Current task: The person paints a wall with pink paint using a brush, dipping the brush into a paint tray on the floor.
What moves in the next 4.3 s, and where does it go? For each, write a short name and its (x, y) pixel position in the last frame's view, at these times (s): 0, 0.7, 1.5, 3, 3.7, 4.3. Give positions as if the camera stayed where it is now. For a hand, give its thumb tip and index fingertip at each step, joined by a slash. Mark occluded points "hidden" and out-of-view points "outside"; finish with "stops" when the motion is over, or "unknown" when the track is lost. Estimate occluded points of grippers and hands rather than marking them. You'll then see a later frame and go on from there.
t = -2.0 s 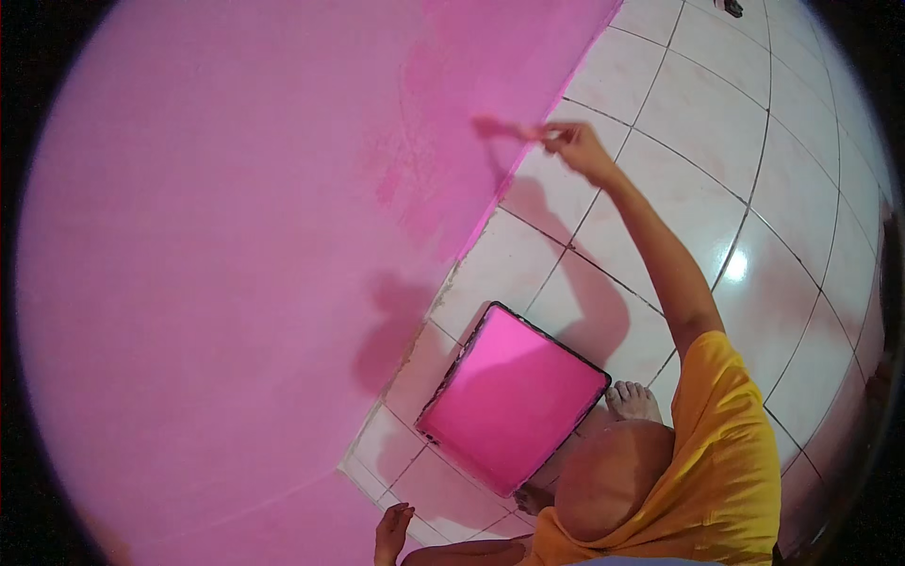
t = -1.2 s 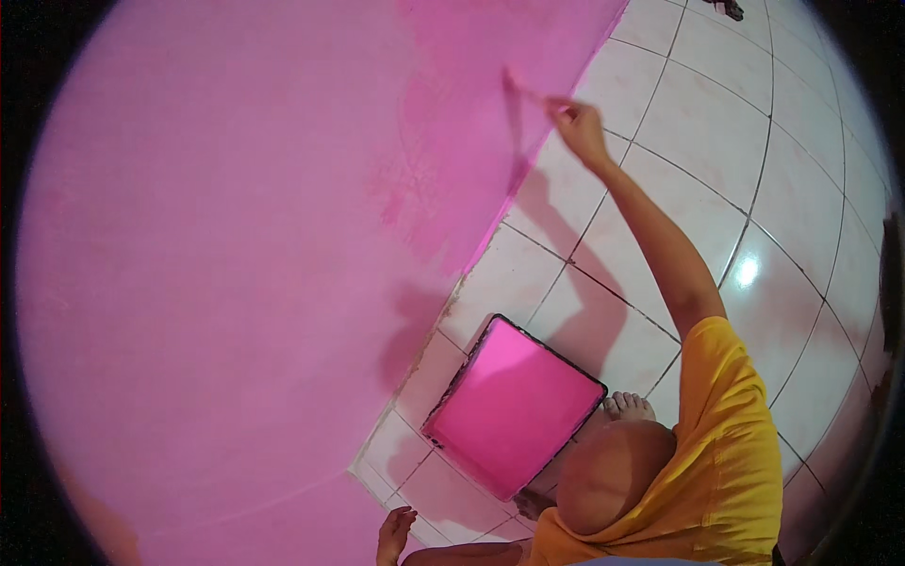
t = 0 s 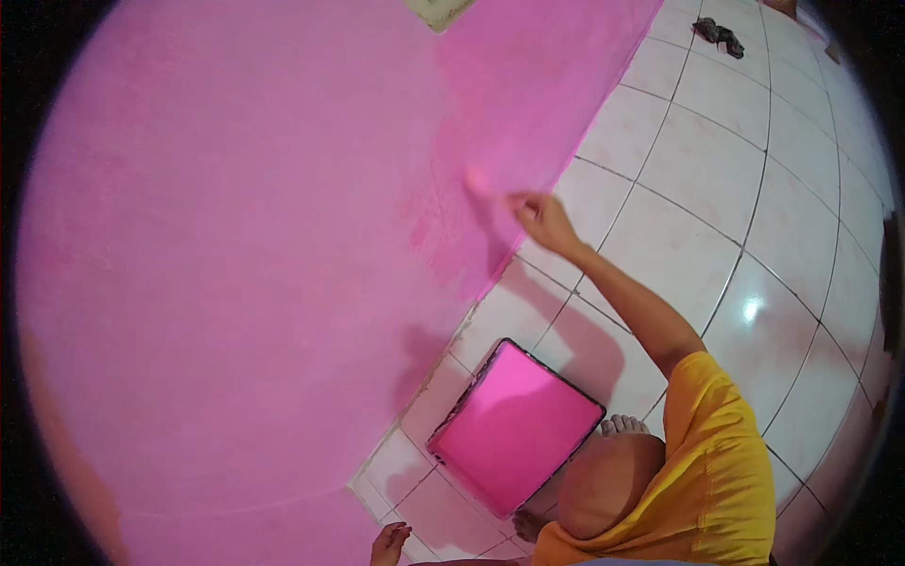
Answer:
pink paintbrush: (498, 194) (459, 315) (501, 389) (529, 405) (516, 316) (478, 311)
left hand: (404, 530)/(407, 523) (399, 534)/(402, 535) (360, 561)/(368, 552) outside/(485, 556) outside/(493, 554) outside/(495, 554)
right hand: (518, 207)/(511, 201) (482, 318)/(477, 309) (520, 384)/(515, 372) (537, 405)/(540, 399) (536, 330)/(531, 319) (492, 319)/(492, 307)

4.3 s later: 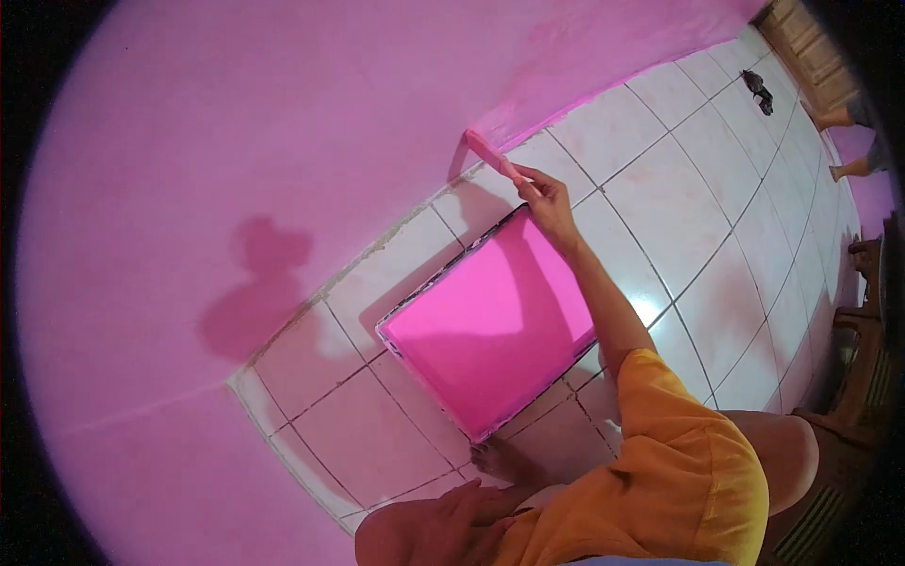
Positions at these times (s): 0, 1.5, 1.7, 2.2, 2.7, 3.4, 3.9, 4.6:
pink paintbrush: (499, 163) (581, 94) (613, 82) (595, 91) (542, 122) (617, 69) (594, 85) (627, 80)
left hand: (513, 523)/(500, 495) (483, 512)/(464, 490) (474, 511)/(454, 490) (470, 511)/(449, 492) (473, 508)/(451, 490) (468, 503)/(446, 486) (462, 501)/(441, 488) (474, 494)/(449, 482)
right hand: (518, 176)/(515, 166) (597, 113)/(596, 99) (608, 104)/(610, 96) (595, 109)/(596, 102) (553, 140)/(551, 126) (620, 90)/(620, 82) (601, 103)/(600, 94) (630, 93)/(632, 90)

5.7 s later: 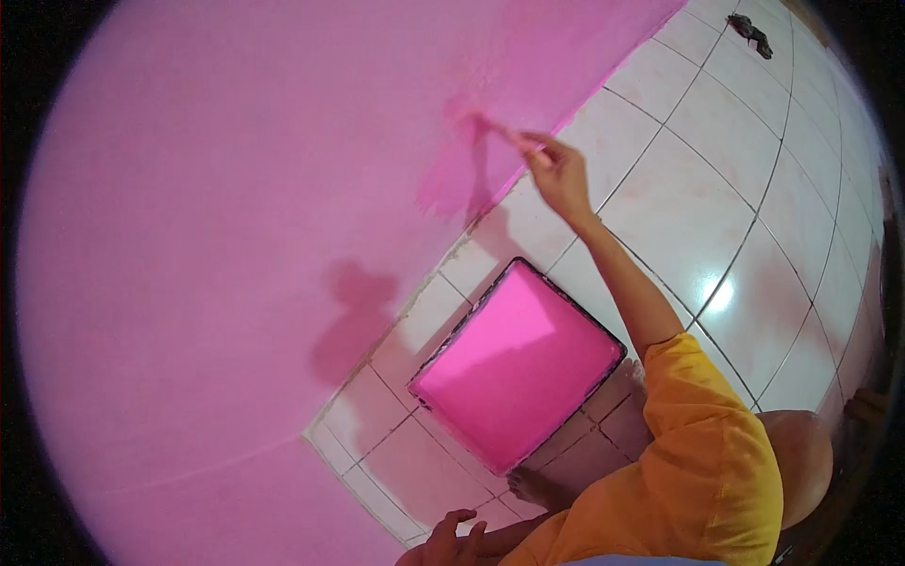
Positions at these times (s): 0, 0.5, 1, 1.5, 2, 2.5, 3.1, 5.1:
pink paintbrush: (505, 133) (459, 182) (435, 230) (457, 188) (534, 79) (545, 72) (555, 143) (451, 172)
left hand: (476, 520)/(467, 514) (481, 528)/(467, 514) (473, 528)/(464, 515) (476, 535)/(473, 524) (478, 536)/(468, 522) (477, 535)/(467, 518) (477, 544)/(465, 526) (477, 521)/(468, 508)
right hand: (524, 153)/(523, 141) (500, 189)/(491, 178) (473, 220)/(467, 213) (480, 201)/(478, 193) (540, 104)/(542, 98) (554, 99)/(557, 94) (545, 154)/(545, 143) (477, 201)/(475, 181)

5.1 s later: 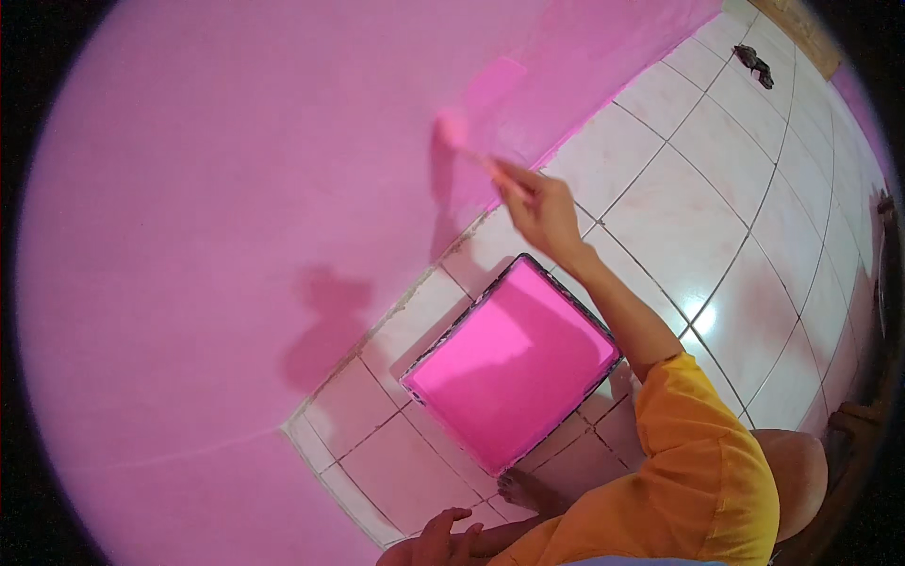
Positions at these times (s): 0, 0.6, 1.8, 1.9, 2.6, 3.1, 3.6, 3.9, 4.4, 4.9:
pink paintbrush: (478, 156) (529, 95) (594, 31) (539, 72) (535, 121) (552, 103) (606, 55) (608, 62) (592, 80) (642, 33)
left hand: (470, 521)/(460, 508) (473, 521)/(459, 507) (469, 511)/(451, 502) (472, 511)/(453, 502) (464, 517)/(452, 502) (462, 514)/(451, 500) (460, 509)/(452, 499) (464, 501)/(456, 495) (464, 481)/(454, 482) (467, 478)/(460, 479)
right hand: (502, 186)/(500, 168) (542, 123)/(548, 104) (602, 53)/(604, 45) (561, 88)/(553, 77) (563, 128)/(550, 119) (578, 114)/(573, 103) (614, 68)/(616, 65) (628, 68)/(615, 62) (614, 94)/(604, 87) (651, 43)/(651, 41)

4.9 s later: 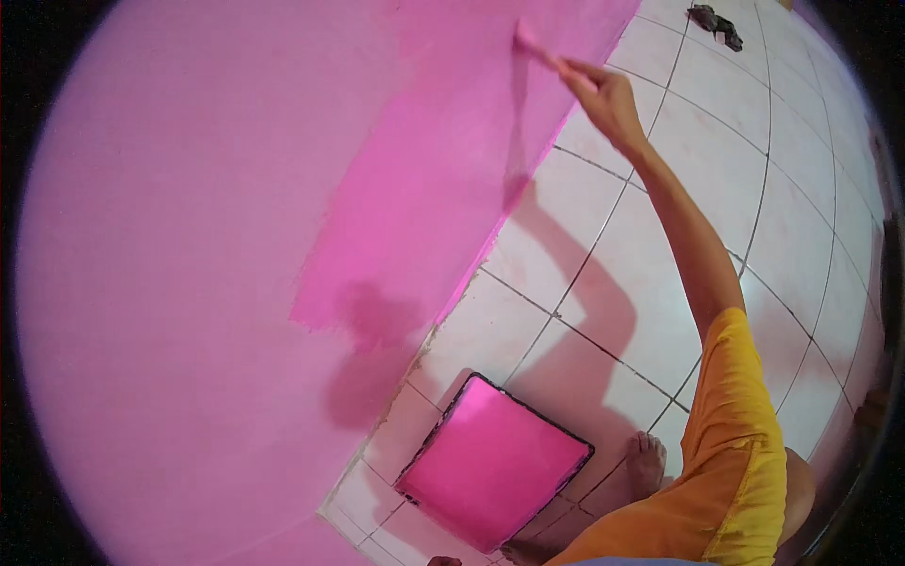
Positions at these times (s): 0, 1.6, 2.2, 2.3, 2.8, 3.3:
pink paintbrush: (549, 59) (579, 17) (568, 42) (573, 30) (427, 183) (510, 71)
right hand: (563, 73)/(566, 64) (585, 24)/(586, 21) (572, 50)/(569, 45) (585, 40)/(585, 34) (478, 177)/(467, 156) (535, 85)/(539, 66)

